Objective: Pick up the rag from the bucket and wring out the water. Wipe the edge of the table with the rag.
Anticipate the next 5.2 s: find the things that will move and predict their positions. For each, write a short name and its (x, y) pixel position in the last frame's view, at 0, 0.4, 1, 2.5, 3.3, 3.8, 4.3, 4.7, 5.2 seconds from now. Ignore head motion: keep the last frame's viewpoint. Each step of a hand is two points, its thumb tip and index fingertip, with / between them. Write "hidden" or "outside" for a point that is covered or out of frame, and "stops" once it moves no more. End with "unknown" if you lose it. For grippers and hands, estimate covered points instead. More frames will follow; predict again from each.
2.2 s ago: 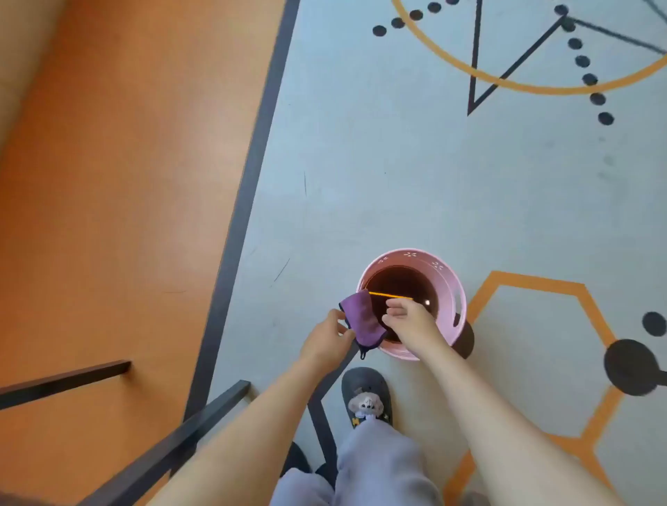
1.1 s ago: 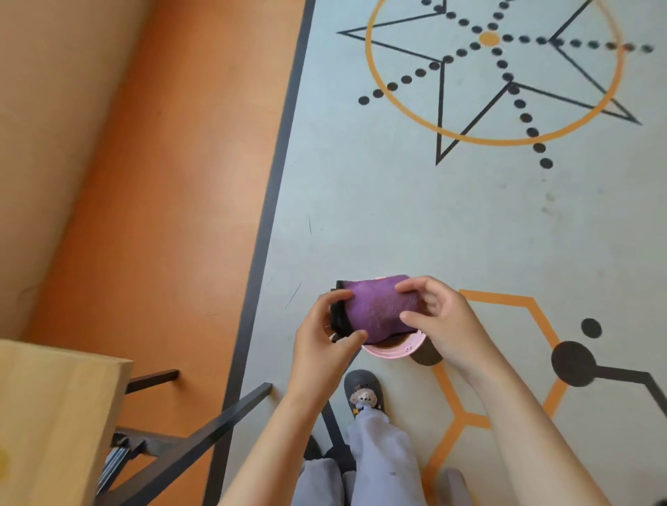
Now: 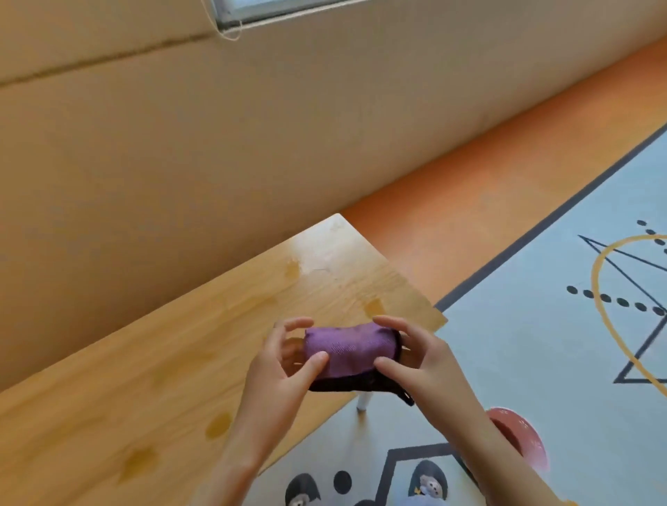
purple rag with black trim: (352, 357) (206, 377) (165, 364) outside outside outside outside outside outside
left hand: (329, 355)/(320, 323) (181, 388)/(173, 382) (161, 368)/(152, 376) outside outside outside outside outside outside
right hand: (377, 364)/(370, 320) (231, 372)/(239, 372) (172, 367)/(186, 363) outside outside outside outside stops

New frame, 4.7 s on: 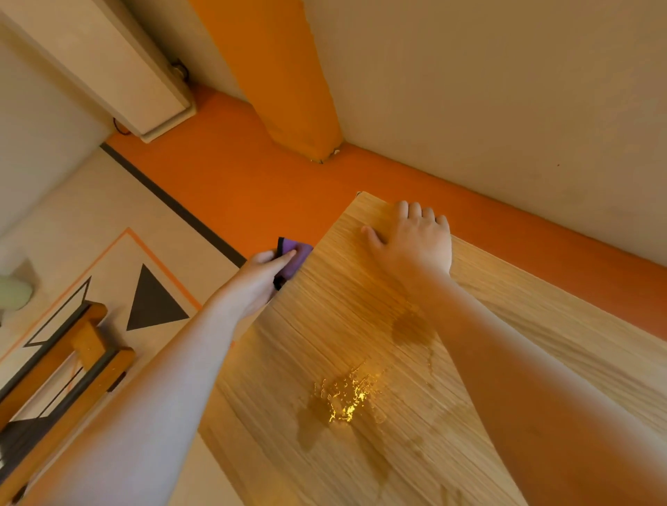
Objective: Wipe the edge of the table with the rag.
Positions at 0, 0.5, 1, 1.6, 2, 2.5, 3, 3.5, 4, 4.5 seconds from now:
purple rag with black trim: (293, 260) (270, 289) (248, 313) (169, 399) (184, 427) (187, 450) (191, 459) outside outside outside
left hand: (295, 254)/(304, 257) (272, 283)/(283, 290) (252, 310)/(264, 309) (170, 398)/(175, 392) (182, 419)/(196, 414) (189, 431)/(190, 431) (193, 440)/(189, 437) outside outside outside
right hand: (367, 224)/(405, 208) (368, 224)/(406, 205) (369, 225)/(408, 203) (371, 226)/(412, 201) (370, 227)/(411, 200) (372, 226)/(412, 200) (373, 226)/(411, 201) (380, 295)/(387, 238) outside outside

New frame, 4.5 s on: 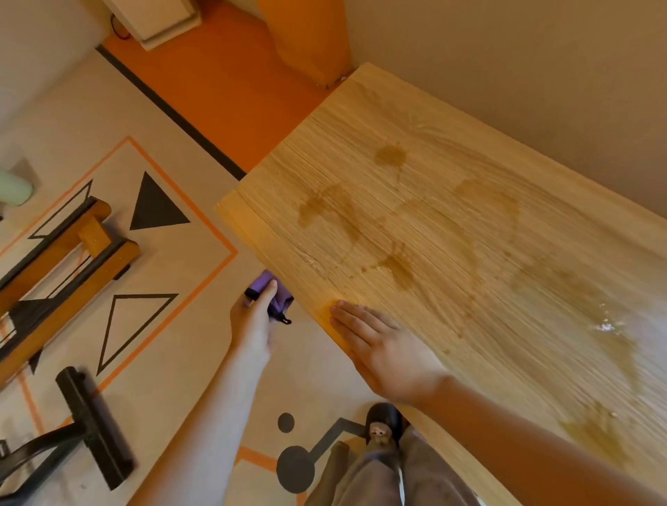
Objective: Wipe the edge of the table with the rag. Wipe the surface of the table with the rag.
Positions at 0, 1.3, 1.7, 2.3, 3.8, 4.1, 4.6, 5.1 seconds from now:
purple rag with black trim: (271, 295) (375, 414) (433, 480) (459, 496) outside outside outside outside
left hand: (275, 285)/(273, 283) (384, 404)/(379, 392) (443, 465)/(436, 458) (464, 491)/(454, 475) (458, 490)/(488, 424) (459, 495)/(488, 424) (462, 502)/(495, 429) outside
right hand: (350, 350)/(336, 317) (432, 436)/(414, 395) (433, 445)/(416, 397) (536, 490)/(515, 461) outside outside outside outside

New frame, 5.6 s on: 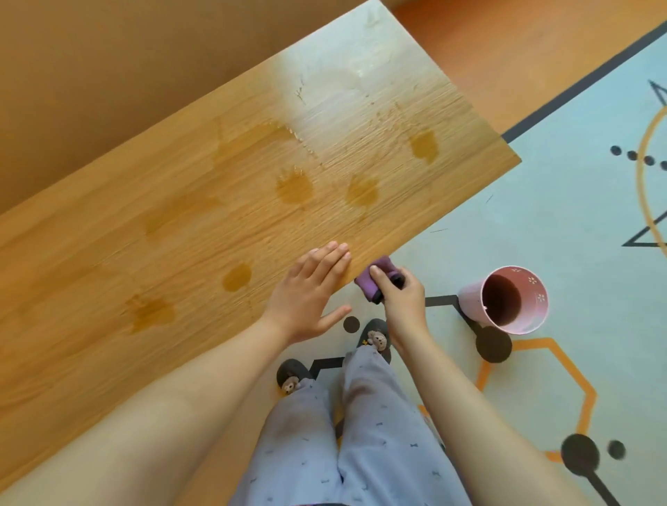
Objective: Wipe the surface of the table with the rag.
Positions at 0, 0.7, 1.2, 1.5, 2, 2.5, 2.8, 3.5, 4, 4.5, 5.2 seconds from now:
purple rag with black trim: (378, 279) (472, 210) (484, 204) (496, 194) (546, 151) (527, 133) (484, 89) (473, 84) (421, 31) outside (325, 5)
left hand: (349, 304)/(341, 254) (348, 304)/(340, 253) (428, 233)/(422, 207) (432, 235)/(423, 208) (442, 187)/(438, 168) (416, 67)/(403, 46) (420, 63)/(402, 50) (421, 60)/(402, 48) (418, 62)/(397, 43) (419, 64)/(398, 44) (262, 67)/(249, 83)
right hand: (374, 268)/(375, 273) (466, 199)/(469, 198) (478, 192)/(481, 194) (495, 183)/(494, 186) (538, 146)/(542, 148) (516, 140)/(526, 134) (475, 92)/(474, 88) (465, 88)/(461, 86) (415, 34)/(408, 32) outside (320, 15)/(320, 17)

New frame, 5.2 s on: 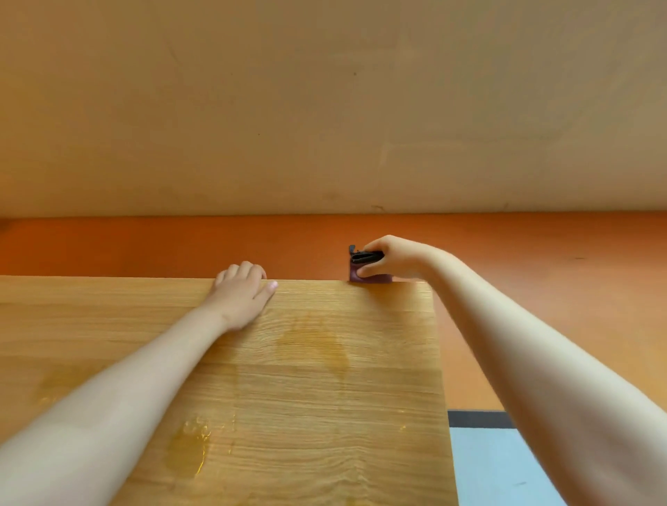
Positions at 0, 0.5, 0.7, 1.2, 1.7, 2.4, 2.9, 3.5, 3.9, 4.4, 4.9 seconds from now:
purple rag with black trim: (368, 266) (400, 268) (371, 268) (266, 267) (196, 266) (417, 271) (269, 265) (116, 264) (41, 262) (41, 262) outside
left hand: (274, 281)/(264, 277) (276, 280)/(263, 283) (275, 279)/(262, 282) (201, 269)/(203, 256) (176, 278)/(166, 289) (176, 276)/(170, 290) (170, 280)/(162, 290) (23, 293)/(30, 275) (29, 291)/(36, 270) (22, 285)/(33, 272) outside
right hand: (355, 273)/(357, 271) (394, 279)/(387, 272) (363, 278)/(360, 273) (253, 273)/(256, 268) (183, 274)/(188, 267) (411, 281)/(408, 275) (262, 273)/(267, 268) (106, 271)/(109, 266) (30, 270)/(38, 270) (28, 270)/(33, 269) outside

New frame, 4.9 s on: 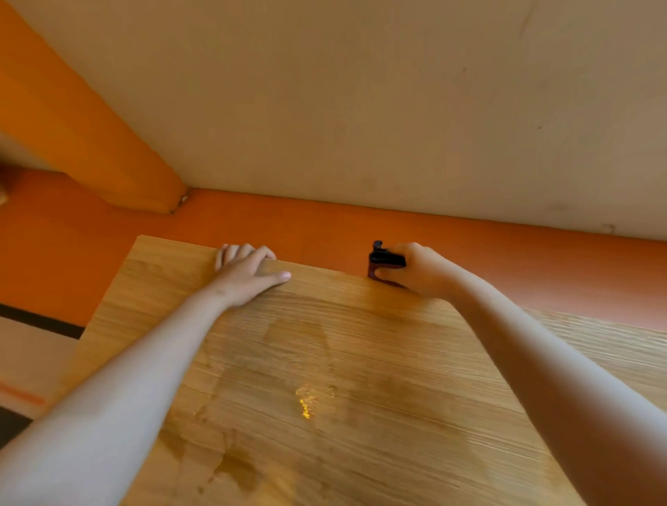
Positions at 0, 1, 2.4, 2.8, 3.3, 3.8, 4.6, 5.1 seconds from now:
purple rag with black trim: (385, 264) (255, 243) (144, 231) (139, 233) (135, 258) (127, 276) (144, 261) (138, 268)
left hand: (292, 273)/(278, 264) (163, 282)/(128, 248) (91, 327)/(101, 333) (91, 327)/(104, 334) (91, 328)/(106, 338) (91, 327)/(100, 350) (37, 422)/(53, 437) (42, 417)/(50, 440)
right hand: (376, 270)/(372, 258) (244, 246)/(248, 240) (138, 228)/(144, 222) (140, 229)/(141, 227) (134, 257)/(137, 250) (123, 274)/(128, 260) (142, 260)/(154, 245) (137, 264)/(148, 252)

